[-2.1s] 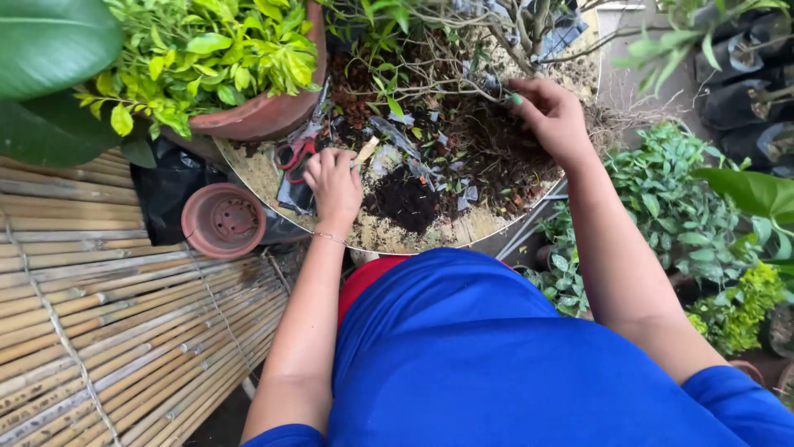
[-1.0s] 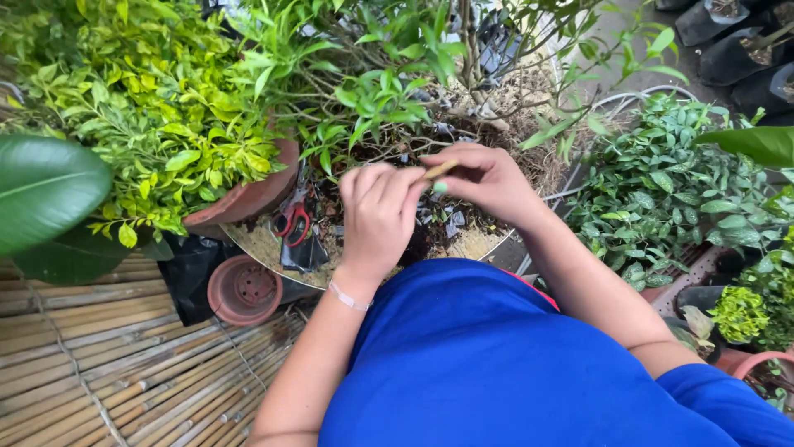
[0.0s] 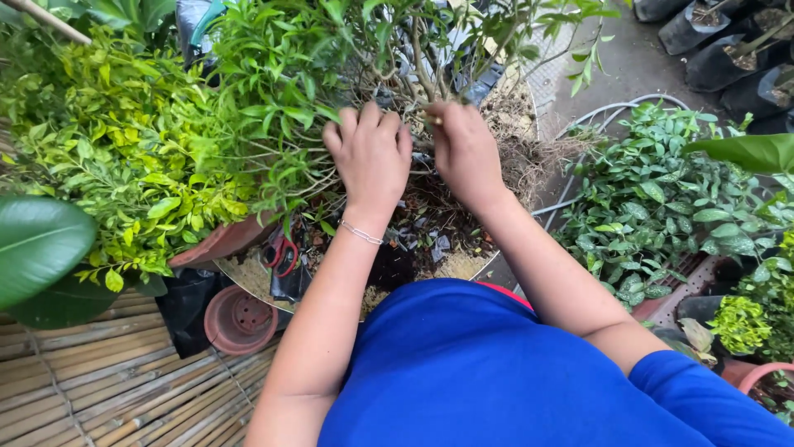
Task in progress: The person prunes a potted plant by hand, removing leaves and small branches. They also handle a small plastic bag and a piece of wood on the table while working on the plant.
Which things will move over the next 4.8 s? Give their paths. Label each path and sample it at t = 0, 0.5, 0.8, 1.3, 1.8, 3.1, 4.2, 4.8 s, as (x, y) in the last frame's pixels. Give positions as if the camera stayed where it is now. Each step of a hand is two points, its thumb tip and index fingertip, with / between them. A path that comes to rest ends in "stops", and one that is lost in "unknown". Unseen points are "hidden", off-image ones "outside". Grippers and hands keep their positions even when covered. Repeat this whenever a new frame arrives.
small wooden-handled tool: (434, 120) (435, 104) (429, 107) (422, 117) (424, 120) (437, 117) (622, 235) hidden
leafy shrub with bare roots: (385, 81) (386, 86) (383, 87) (387, 87) (391, 85) (392, 77) (412, 80) (401, 96)
left hand: (406, 130)/(394, 124) (400, 140)/(395, 136) (399, 144)/(397, 138) (397, 140)/(395, 138) (397, 136)/(394, 136) (389, 137)/(393, 122) (375, 147)/(363, 115) (308, 133)/(295, 94)
right hand: (437, 124)/(436, 109) (429, 117)/(432, 106) (424, 120)/(426, 109) (425, 124)/(424, 111) (428, 123)/(430, 118) (438, 128)/(436, 112) (616, 253)/(606, 252) (502, 199)/(498, 208)

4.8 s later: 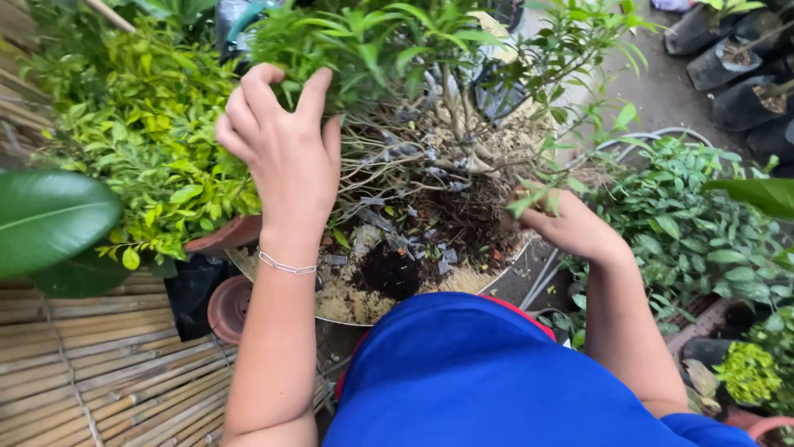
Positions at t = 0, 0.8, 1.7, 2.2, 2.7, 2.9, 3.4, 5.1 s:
small wooden-handled tool: hidden hidden (469, 183) (480, 154) (491, 126) (482, 113) (536, 97) hidden
leafy shrub with bare roots: (428, 99) (451, 101) (426, 111) (440, 88) (468, 81) (465, 77) (494, 71) (430, 98)
left hand: (334, 126)/(326, 86) (364, 54)/(369, 39) (395, 201)/(383, 174) (398, 144)/(389, 121) (424, 128)/(426, 96) (414, 122)/(413, 88) (297, 131)/(296, 119) (497, 147)/(479, 146)
right hand: (516, 213)/(511, 221) (449, 200)/(428, 157) (462, 197)/(449, 138) (451, 167)/(479, 126) (473, 129)/(501, 90) (475, 114)/(488, 85) (518, 106)/(540, 82) (571, 76)/(553, 66)

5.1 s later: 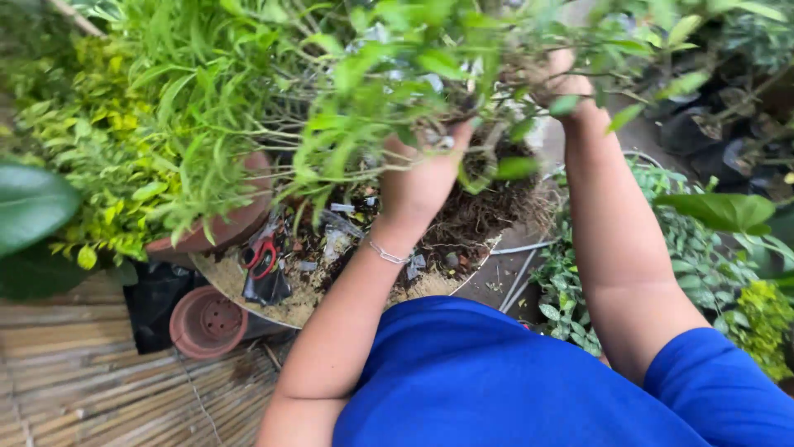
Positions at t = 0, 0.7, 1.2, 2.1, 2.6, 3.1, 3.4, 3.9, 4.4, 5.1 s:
small wooden-handled tool: hidden hidden (501, 34) (443, 78) (477, 72) (429, 73) (414, 76) (416, 75) (422, 94) (392, 164)
leafy shrub with bare roots: (403, 87) (319, 117) (303, 126) (358, 82) (395, 86) (338, 101) (322, 107) (314, 105) (311, 107) (277, 96)
left hand: (467, 129)/(450, 129) (341, 146)/(320, 140) (327, 159)/(321, 139) (365, 160)/(367, 144) (385, 160)/(375, 155) (388, 161)/(382, 149) (344, 166)/(327, 147) (417, 145)/(403, 92) (369, 195)/(335, 155) (347, 222)/(333, 167)
right hand: (535, 76)/(519, 65) (394, 85)/(413, 90) (462, 32)/(464, 34) (424, 82)/(433, 94) (465, 71)/(470, 81) (418, 68)/(419, 78) (398, 68)/(402, 80) (402, 71)/(412, 84) (398, 94)/(403, 93) (370, 166)/(369, 146)

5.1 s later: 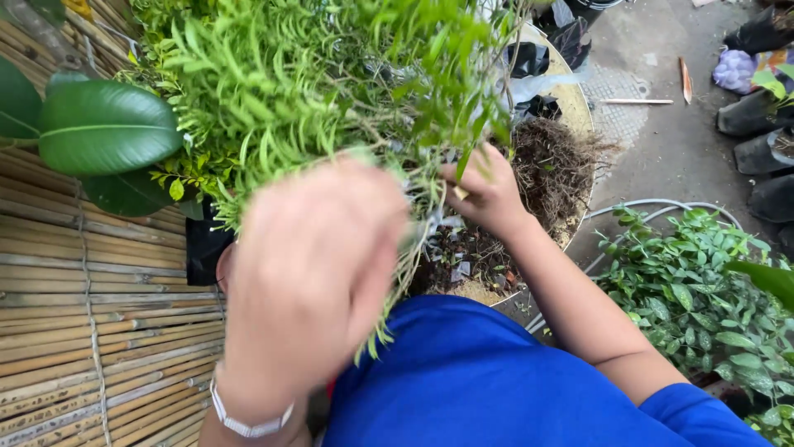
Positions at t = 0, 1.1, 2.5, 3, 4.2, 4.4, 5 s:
small wooden-handled tool: (460, 192) hidden hidden hidden (567, 26) (592, 16) (587, 19)
leafy shrub with bare roots: (378, 112) (425, 141) (510, 92) (436, 65) (430, 100) stops
left hand: (425, 263)/(429, 211) (498, 267)/(477, 247) (429, 191)/(431, 173) (369, 188)/(380, 180) (353, 212)/(362, 210) (352, 222)/(358, 219) (346, 221)/(353, 217)
right hand: (438, 189)/(443, 170) (502, 175)/(508, 174) (602, 118)/(575, 120) (524, 67)/(538, 33) (540, 43)/outside (557, 31)/(545, 10) (553, 31)/(548, 34)

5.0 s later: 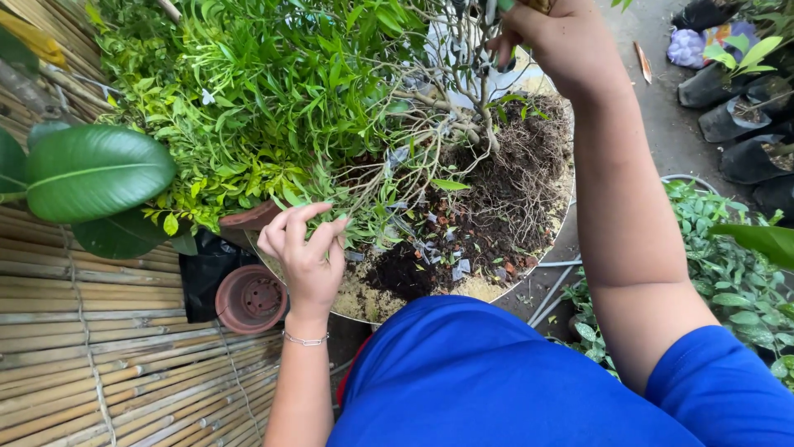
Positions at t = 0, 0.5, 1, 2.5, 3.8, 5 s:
small wooden-handled tool: (538, 5) (464, 84) (441, 83) (439, 105) (463, 121) (516, 144)
leafy shrub with bare roots: (403, 99) (377, 88) (371, 87) (372, 82) (351, 110) (380, 121)
left hand: (340, 230)/(346, 225) (335, 207)/(327, 206) (354, 226)/(353, 221) (417, 119)/(381, 61) (412, 128)/(405, 127) (405, 128)/(403, 113)
right hand: (509, 21)/(505, 24) (471, 73)/(449, 60) (423, 89)/(433, 79) (447, 116)/(425, 71) (459, 133)/(428, 110) (518, 138)/(503, 140)

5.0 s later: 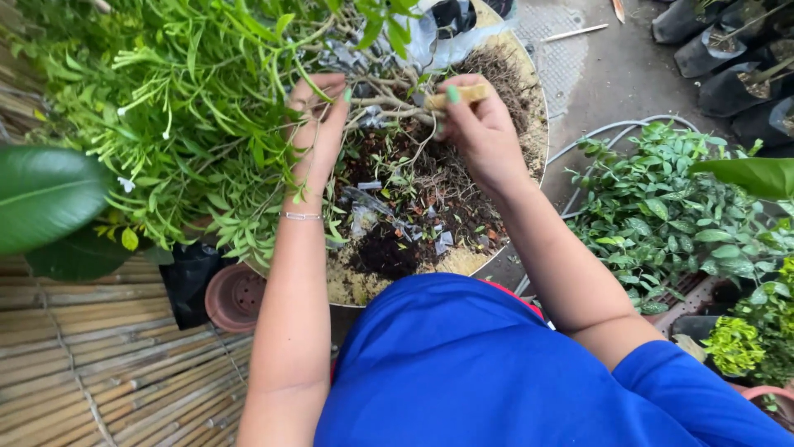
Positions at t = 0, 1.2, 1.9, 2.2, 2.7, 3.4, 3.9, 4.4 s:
small wooden-handled tool: (459, 96) (392, 102) (379, 115) (377, 109) (392, 96) hidden hidden (428, 75)
leafy shrub with bare roots: (316, 93) (303, 99) (296, 103) (296, 101) (298, 98) (309, 108) (310, 109) (317, 111)
left hand: (345, 96)/(339, 80) (357, 97)/(349, 92) (363, 101)/(353, 93) (361, 101)/(352, 91) (361, 98)/(355, 91) (375, 116)/(375, 99) (380, 118)/(384, 101) (383, 125)/(389, 102)
right hand: (459, 88)/(446, 93) (383, 97)/(386, 85) (370, 111)/(373, 94) (371, 105)/(374, 90) (384, 89)/(384, 76) (409, 88)/(398, 74) (416, 87)/(402, 76) (417, 73)/(413, 67)

